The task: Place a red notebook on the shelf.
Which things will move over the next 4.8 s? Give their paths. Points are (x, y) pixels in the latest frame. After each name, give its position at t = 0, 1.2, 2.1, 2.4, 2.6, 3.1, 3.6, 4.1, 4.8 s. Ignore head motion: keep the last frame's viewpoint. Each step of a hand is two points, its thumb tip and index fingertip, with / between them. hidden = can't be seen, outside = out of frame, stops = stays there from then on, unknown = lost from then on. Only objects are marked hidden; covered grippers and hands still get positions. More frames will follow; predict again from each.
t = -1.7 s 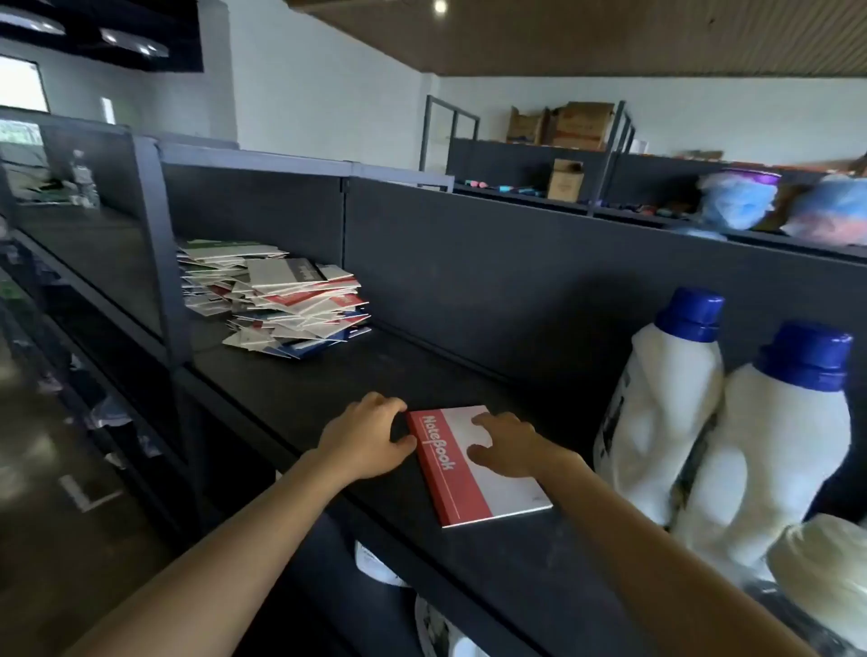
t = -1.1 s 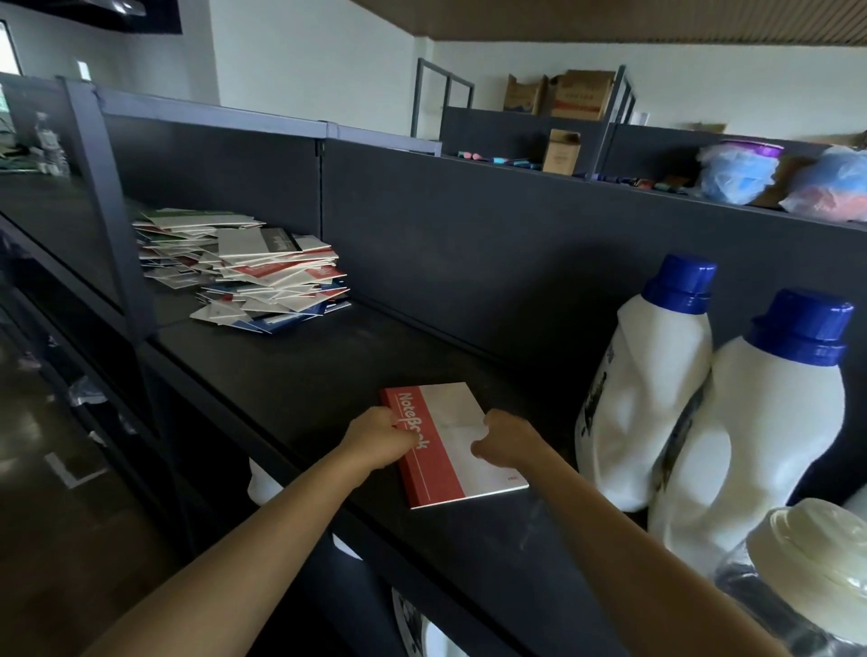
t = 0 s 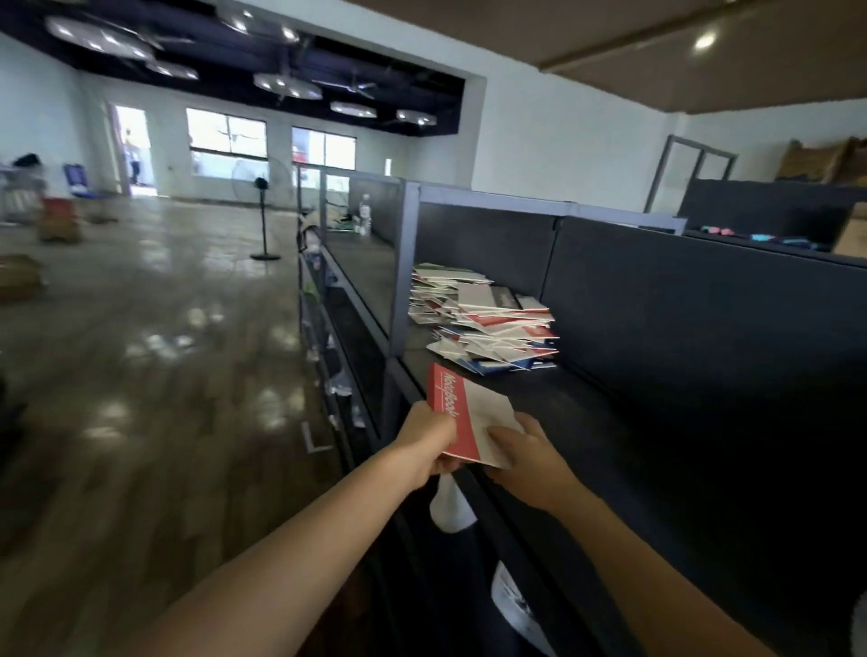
red and white notebook: (473, 416) (228, 432) (165, 370) (137, 360) (141, 358) (203, 338) (242, 311) (234, 305) (195, 275)
left hand: (446, 429)/(461, 422) (210, 467)/(221, 425) (158, 385)/(163, 370) (133, 369)/(136, 360) (138, 367)/(139, 359) (194, 345)/(194, 341) (238, 317)/(235, 315) (234, 309)/(230, 306) (197, 281)/(194, 279)
right hand: (484, 466)/(483, 428) (281, 436)/(256, 436) (214, 374)/(193, 372) (182, 358)/(161, 356) (181, 357)/(164, 356) (225, 341)/(212, 339) (264, 312)/(249, 311) (254, 308)/(243, 306) (214, 279)/(206, 276)

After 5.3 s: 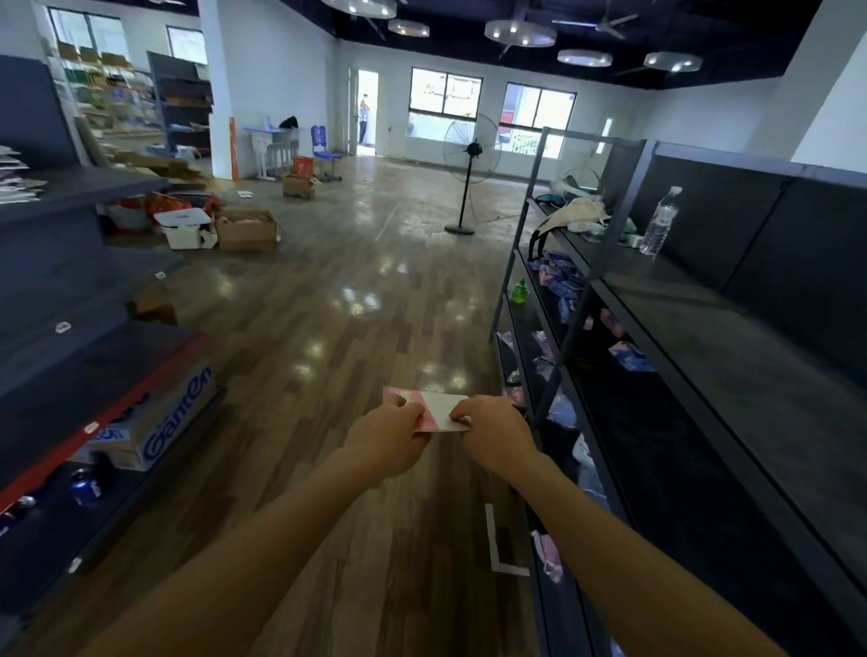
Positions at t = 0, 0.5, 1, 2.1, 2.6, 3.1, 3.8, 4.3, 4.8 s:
red and white notebook: (429, 410) (459, 350) (483, 335) (448, 278) (443, 275) (450, 257) (456, 245) (462, 234) (495, 237)
left hand: (428, 425)/(421, 410) (460, 363)/(451, 337) (488, 342)/(478, 324) (449, 285)/(445, 281) (442, 282)/(440, 279) (451, 264)/(446, 261) (458, 250)/(453, 245) (461, 241)/(460, 235) (491, 243)/(497, 237)
right hand: (460, 424)/(447, 406) (496, 362)/(473, 348) (514, 342)/(496, 331) (468, 285)/(460, 279) (462, 279)/(453, 274) (467, 261)/(459, 257) (472, 250)/(464, 246) (475, 240)/(469, 237) (503, 245)/(501, 244)

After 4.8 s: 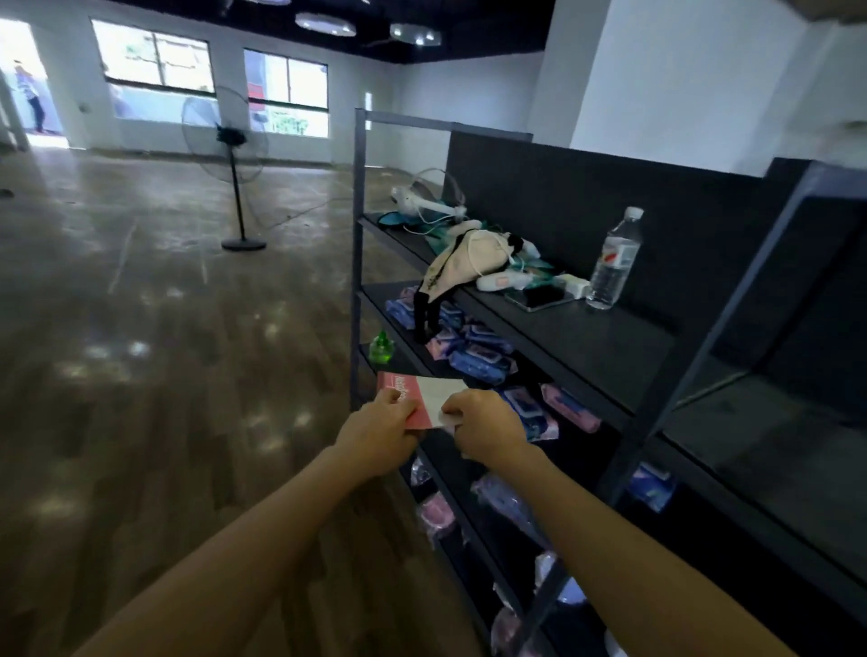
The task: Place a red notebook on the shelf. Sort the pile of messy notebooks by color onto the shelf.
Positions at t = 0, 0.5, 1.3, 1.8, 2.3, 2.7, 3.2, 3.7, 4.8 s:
red and white notebook: (423, 401) (578, 434) (845, 420) outside outside outside outside outside (861, 529)
left hand: (422, 425)/(420, 393) (578, 445)/(583, 427) outside outside outside outside outside outside outside
right hand: (455, 425)/(441, 412) (629, 461)/(620, 449) outside outside outside outside outside outside outside

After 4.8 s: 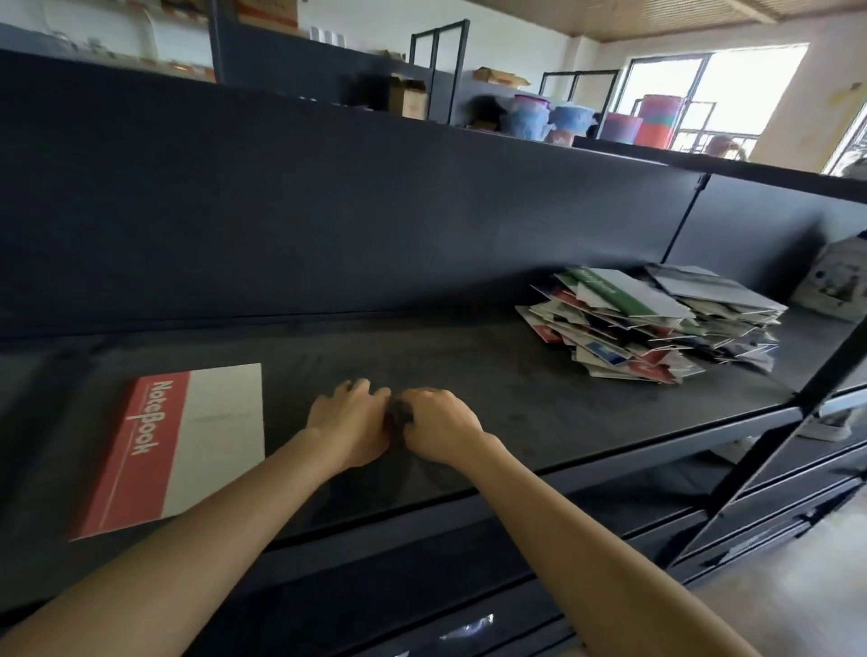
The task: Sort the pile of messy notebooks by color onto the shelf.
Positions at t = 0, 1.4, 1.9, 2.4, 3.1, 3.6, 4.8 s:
green and white notebook: (630, 293) (656, 290) (539, 298) (437, 339) (380, 399) (362, 412) (362, 412)
left hand: (392, 414)/(388, 396) (582, 348)/(567, 336) (531, 312)/(545, 313) (405, 367)/(415, 358) (374, 426)/(369, 412) (532, 393)/(517, 384) (589, 364)/(576, 348)
right hand: (408, 423)/(395, 407) (624, 325)/(619, 323) (544, 330)/(533, 324) (465, 383)/(429, 348) (416, 460)/(394, 448) (553, 392)/(542, 378) (655, 327)/(641, 322)

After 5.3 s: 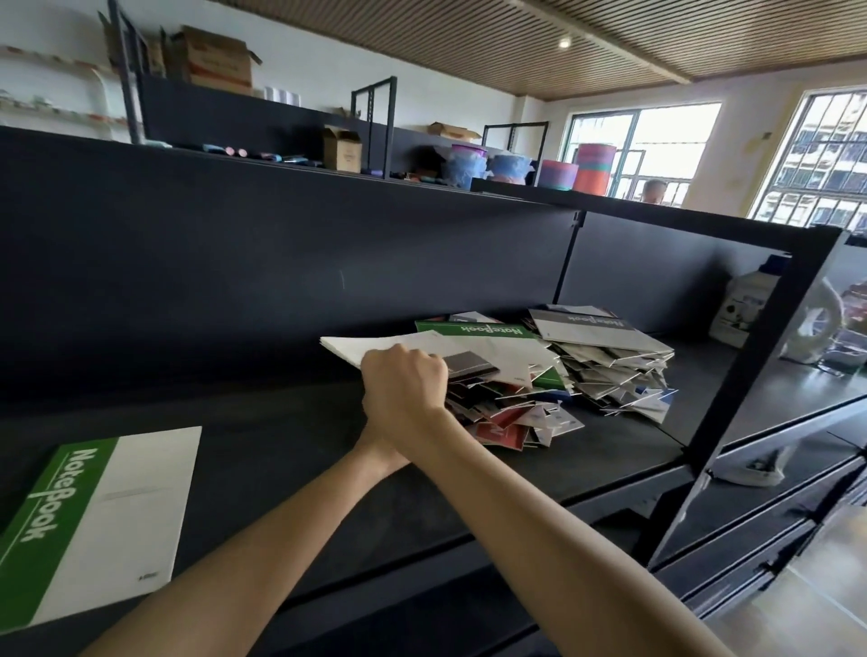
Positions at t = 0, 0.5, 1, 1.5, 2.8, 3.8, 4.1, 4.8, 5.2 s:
gray and white notebook: (406, 352) (329, 366) (298, 435) (322, 468) (348, 484) stops
green and white notebook: (490, 347) (490, 347) (490, 347) (490, 347) (486, 349) (416, 354) (333, 374) (106, 495) (100, 503)
right hand: (382, 378)/(376, 365) (335, 401)/(329, 356) (341, 482)/(286, 429) (358, 519)/(302, 480) (441, 389)/(437, 351) (417, 350)/(406, 367) (353, 377)/(346, 380) (110, 544)/(114, 532) (129, 559)/(128, 561)

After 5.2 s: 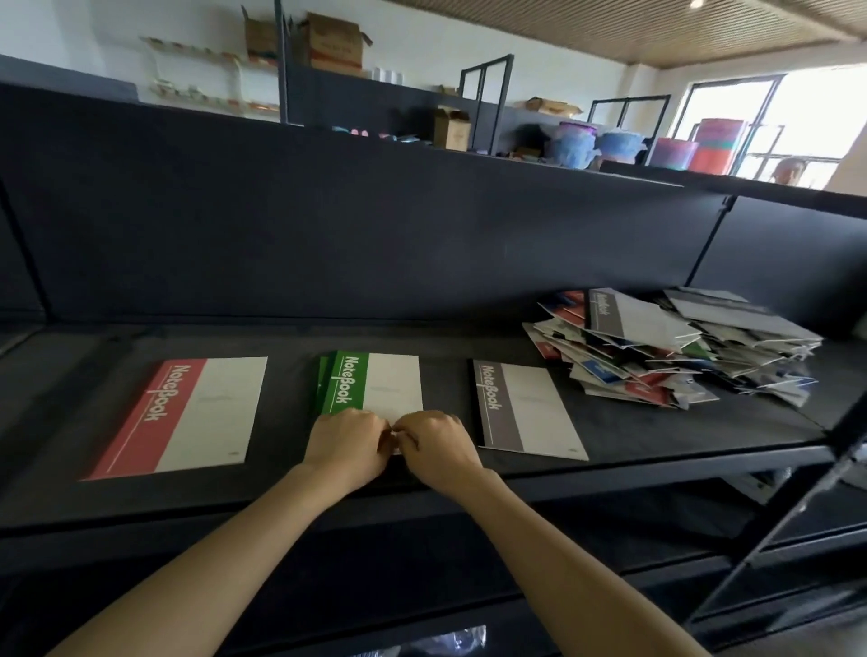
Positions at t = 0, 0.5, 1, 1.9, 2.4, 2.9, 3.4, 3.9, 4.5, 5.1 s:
red and white notebook: (187, 413) (187, 413) (187, 418) (283, 401) stops
green and white notebook: (375, 393) (403, 399) (412, 399) stops
gray and white notebook: (633, 317) (633, 317) (633, 317) (633, 317) (633, 317) (623, 318) (625, 315) (535, 394) (547, 407) (547, 407)
left hand: (394, 425)/(386, 437) (417, 408)/(378, 399) (314, 397)/(281, 380) (424, 389)/(402, 388) (565, 369)/(546, 355) (579, 371)/(561, 350) (544, 378)/(524, 360) (512, 381)/(513, 365) (574, 370)/(566, 354) (600, 363)/(597, 352)
right hand: (402, 430)/(394, 433) (479, 417)/(478, 395) (342, 410)/(337, 381) (438, 405)/(437, 382) (585, 355)/(580, 323) (616, 346)/(617, 331) (618, 336)/(608, 324) (536, 430)/(519, 409) (623, 339)/(625, 313) (633, 347)/(629, 344)

